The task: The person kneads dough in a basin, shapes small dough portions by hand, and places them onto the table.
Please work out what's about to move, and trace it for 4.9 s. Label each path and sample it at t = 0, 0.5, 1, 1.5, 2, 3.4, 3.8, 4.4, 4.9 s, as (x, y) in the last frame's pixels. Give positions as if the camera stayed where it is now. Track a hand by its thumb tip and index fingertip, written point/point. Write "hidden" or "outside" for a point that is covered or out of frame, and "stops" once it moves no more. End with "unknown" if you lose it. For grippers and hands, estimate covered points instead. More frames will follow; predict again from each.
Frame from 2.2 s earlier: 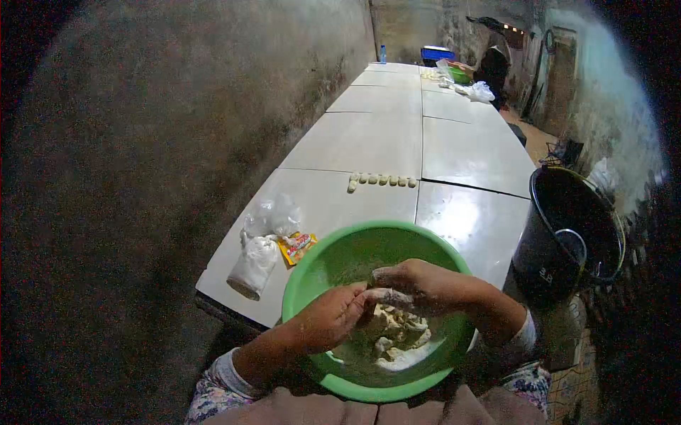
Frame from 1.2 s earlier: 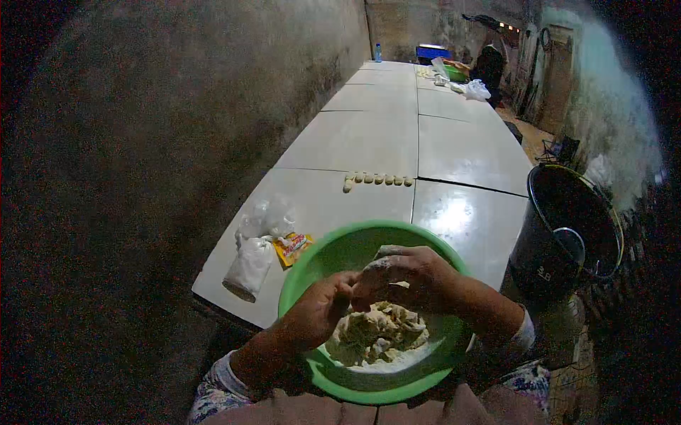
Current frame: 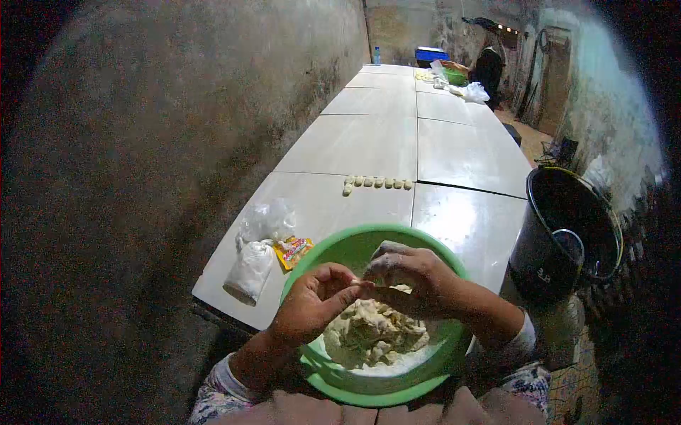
small dough ball: (360, 284) (360, 282) (366, 284) (372, 286) (378, 288) (367, 286) (364, 284) (360, 281) (356, 278)
left hand: (358, 289)/(355, 276) (361, 291)/(347, 253) (368, 296)/(347, 250) (365, 298)/(369, 302) (369, 292)/(370, 302) (358, 290)/(363, 298) (358, 293)/(367, 294) (359, 285)/(365, 283) (353, 282)/(355, 277)
right hand: (375, 294)/(364, 270) (372, 292)/(365, 269) (377, 303)/(363, 281) (379, 301)/(365, 281) (378, 293)/(369, 283) (375, 294)/(358, 271) (381, 295)/(367, 279) (383, 291)/(366, 281) (370, 313)/(357, 233)

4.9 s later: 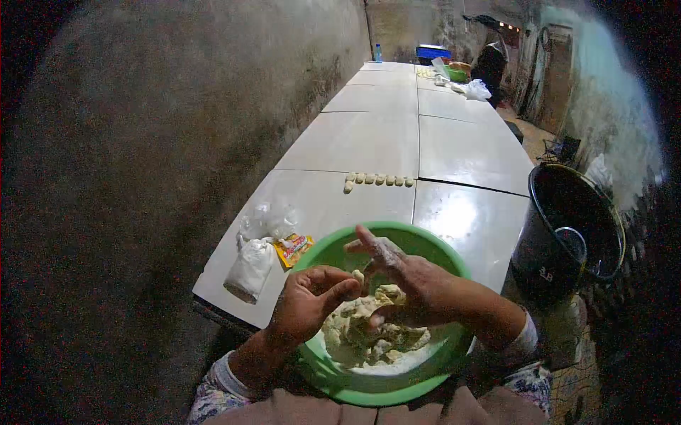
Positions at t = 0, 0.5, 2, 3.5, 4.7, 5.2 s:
green plastic basin: (380, 313) (380, 313) (380, 313) (380, 313) (364, 292) (365, 293)
large lump of dough: (378, 333) (378, 333) (378, 333) (378, 333) (356, 292) (356, 294)
small dough ball: (358, 276) (361, 279) (360, 279) (362, 289) (362, 182) (359, 186)
left hand: (354, 281)/(357, 275) (360, 292)/(361, 287) (353, 279)/(366, 296) (369, 292)/(382, 296) (293, 252)/(312, 219) (293, 252)/(312, 217)
right hand: (372, 312)/(358, 231) (380, 290)/(355, 272) (383, 287)/(362, 263) (375, 296)/(366, 280) (364, 180)/(366, 176) (367, 178)/(366, 176)

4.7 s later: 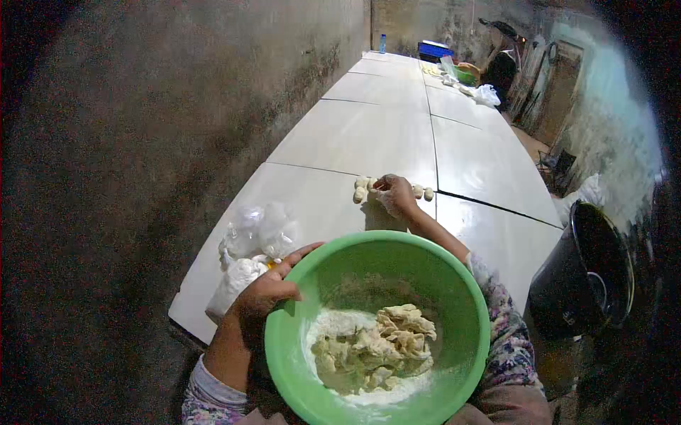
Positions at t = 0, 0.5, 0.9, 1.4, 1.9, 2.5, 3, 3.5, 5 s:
green plastic basin: (377, 331) (377, 333) (378, 334) (386, 340) (398, 344) stops
large lump of dough: (380, 348) (379, 350) (378, 352) (378, 374) (391, 372) (382, 365) (399, 374) (404, 371) (391, 375)
left hand: (300, 296)/(323, 247) (300, 295)/(323, 245) (298, 295)/(321, 247) (319, 293)/(339, 251) (407, 314)/(419, 276) (416, 307)/(420, 282) (411, 354)/(450, 279) (387, 335)/(416, 304) (390, 348)/(403, 341)
right hand: (376, 189)/(377, 184) (379, 188)/(378, 185) (396, 171)/(399, 166) (400, 354)/(370, 335) (415, 353)/(406, 339) (424, 354)/(414, 343) (416, 330)/(414, 305) (429, 330)/(425, 310) (563, 270)/(537, 279)

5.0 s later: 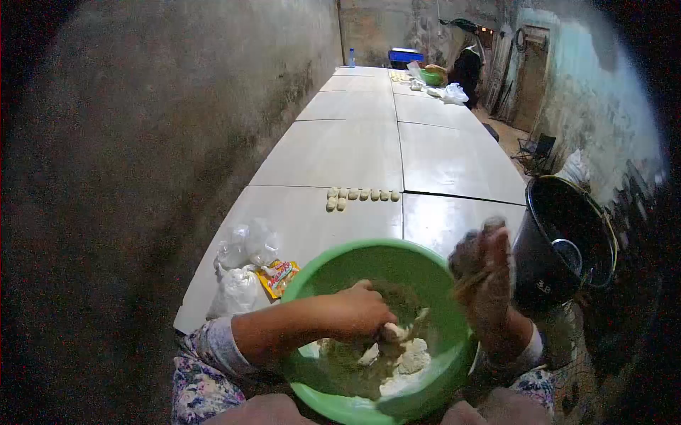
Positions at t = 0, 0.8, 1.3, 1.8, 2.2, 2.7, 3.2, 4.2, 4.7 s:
large lump of dough: (372, 353) (375, 336) stops
small dough piece: (395, 331) (393, 272) (387, 271) (390, 277) (392, 284) hidden hidden (392, 270) (385, 269)
left hand: (372, 332)/(385, 325) (398, 280)/(403, 283) (394, 272)/(401, 278) (394, 280)/(402, 278) (391, 286)/(383, 291) (381, 310)/(376, 309) (377, 276)/(387, 269) (392, 282)/(402, 269) (388, 273)/(395, 278)
right hand: (507, 225)/(485, 239) (400, 278)/(406, 264) (404, 282)/(399, 258) (401, 283)/(396, 269) (423, 245)/(431, 240) (404, 313)/(394, 295) (396, 298)/(396, 282) (406, 276)/(404, 261) (398, 279)/(394, 260)

